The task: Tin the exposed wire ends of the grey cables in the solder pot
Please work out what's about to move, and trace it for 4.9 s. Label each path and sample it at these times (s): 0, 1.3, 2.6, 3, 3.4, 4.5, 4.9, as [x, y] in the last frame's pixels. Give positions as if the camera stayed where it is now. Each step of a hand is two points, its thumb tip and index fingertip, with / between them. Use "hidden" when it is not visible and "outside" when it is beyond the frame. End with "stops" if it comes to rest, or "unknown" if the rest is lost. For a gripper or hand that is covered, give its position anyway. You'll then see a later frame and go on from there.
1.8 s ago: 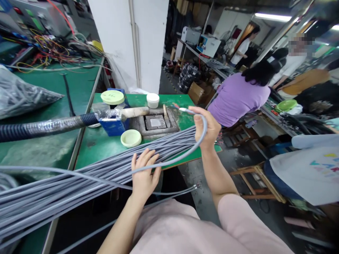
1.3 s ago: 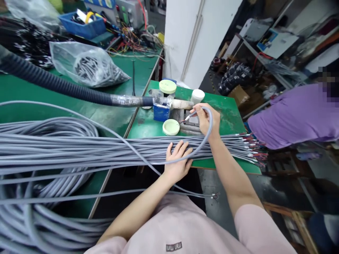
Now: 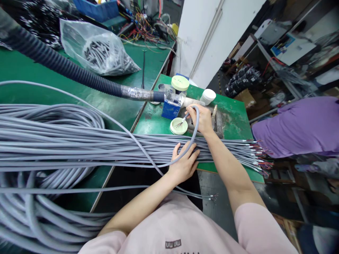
grey cable with stripped wire ends: [192, 141] [182, 136] [217, 204] [219, 212] [220, 206] [217, 217] [217, 216]
left hand: [198, 162]/[200, 151] [198, 161]/[201, 151] [212, 172]/[208, 174] [213, 172]/[208, 176] [214, 173]/[209, 177] [216, 175]/[211, 179] [205, 165]/[201, 169]
right hand: [188, 107]/[185, 112] [213, 102]/[211, 108] [217, 202]/[213, 200] [216, 202]/[213, 199] [223, 197]/[217, 190] [211, 185]/[209, 191] [211, 179]/[209, 185]

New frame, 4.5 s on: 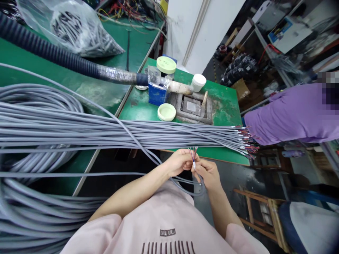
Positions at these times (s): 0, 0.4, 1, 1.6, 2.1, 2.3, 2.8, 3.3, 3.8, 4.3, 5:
left hand: [199, 156]/[196, 160] [188, 147]/[185, 151] [194, 148]/[190, 153] [192, 149]/[189, 152] [195, 156]/[193, 155] [195, 156]/[194, 155] [192, 152]/[190, 151] [191, 155]/[193, 152] [191, 152]/[191, 151] [192, 153]/[190, 149] [191, 148]/[188, 150]
right hand: [195, 166]/[193, 172] [195, 160]/[193, 167] [194, 159]/[192, 166] [196, 157]/[193, 164] [197, 159]/[193, 167] [197, 158]/[192, 168] [195, 159]/[191, 166] [196, 159]/[192, 166] [195, 158]/[191, 165] [194, 158]/[190, 165] [194, 156]/[190, 163]

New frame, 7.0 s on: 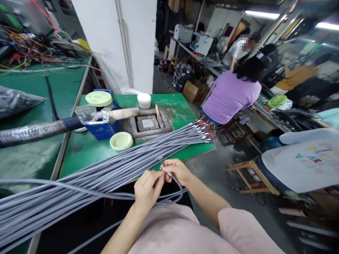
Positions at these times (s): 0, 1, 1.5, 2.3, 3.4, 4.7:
grey cable with stripped wire ends: [181, 192] [173, 191] [168, 191] [164, 188] [158, 186] [153, 166]
left hand: [161, 175]/[164, 174] [159, 176]/[163, 174] [160, 174]/[161, 175] [157, 171]/[158, 174] [156, 172]/[155, 173] [134, 163]/[134, 158]
right hand: [161, 169]/[162, 171] [161, 170]/[159, 172] [159, 167]/[160, 170] [157, 169]/[160, 169] [156, 174]/[157, 170] [121, 136]/[121, 138]

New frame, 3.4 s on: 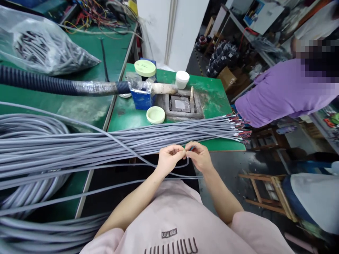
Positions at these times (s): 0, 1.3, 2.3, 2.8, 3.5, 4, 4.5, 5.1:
grey cable with stripped wire ends: [185, 164] [182, 146] [191, 137] [190, 136] [192, 139] [179, 159] [186, 172] [188, 170]
left hand: [186, 152]/[185, 153] [166, 138]/[167, 134] [166, 137]/[167, 134] [166, 137]/[167, 133] [166, 137]/[167, 133] [182, 148]/[182, 150] [189, 156]/[190, 159] [195, 160]/[193, 165]
right hand: [185, 153]/[187, 150] [159, 109]/[158, 111] [179, 100]/[181, 100] [182, 102]/[183, 100] [181, 102]/[186, 101] [171, 138]/[175, 136] [170, 139]/[174, 147] [180, 139]/[183, 146]

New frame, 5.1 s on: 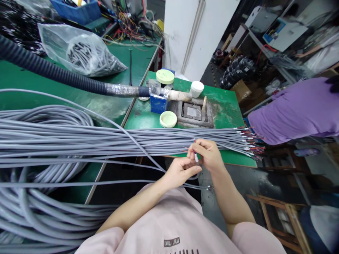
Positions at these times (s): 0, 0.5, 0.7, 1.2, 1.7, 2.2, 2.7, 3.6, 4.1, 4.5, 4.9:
grey cable with stripped wire ends: [195, 176] [226, 200] [229, 199] [196, 189] [188, 171] [189, 179] [188, 180] [189, 181] [189, 182] [209, 188] [189, 182]
left hand: [203, 168]/[200, 173] [212, 202]/[215, 196] [221, 198]/[224, 186] [208, 169]/[207, 171] [195, 149]/[191, 152] [198, 150]/[189, 154] [198, 150]/[189, 156] [198, 150]/[188, 157] [202, 151]/[189, 158] [198, 152]/[197, 155] [199, 141]/[200, 136]
right hand: [191, 144]/[192, 152] [268, 181]/[257, 184] [264, 183]/[243, 172] [208, 169]/[199, 145] [194, 159]/[190, 153] [198, 160]/[194, 168] [198, 163]/[194, 171] [198, 163]/[194, 171] [198, 164]/[194, 172] [227, 173]/[223, 179] [206, 188]/[204, 190]

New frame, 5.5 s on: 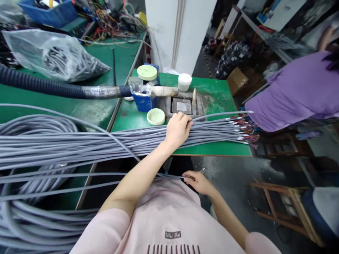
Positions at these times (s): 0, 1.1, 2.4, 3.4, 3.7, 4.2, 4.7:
grey cable with stripped wire ends: [204, 116] [183, 160] [185, 176] [186, 177] [186, 178] [190, 176] [189, 164]
left hand: [191, 122]/[190, 122] [192, 155]/[190, 153] [198, 144]/[192, 149] [189, 136]/[187, 136] [189, 136]/[185, 136] [193, 143]/[192, 144] [197, 150]/[194, 151]
right hand: [184, 179]/[182, 178] [193, 161]/[191, 165] [194, 154]/[192, 160] [190, 152]/[188, 158] [189, 152]/[189, 161] [195, 149]/[188, 147] [198, 150]/[194, 147]

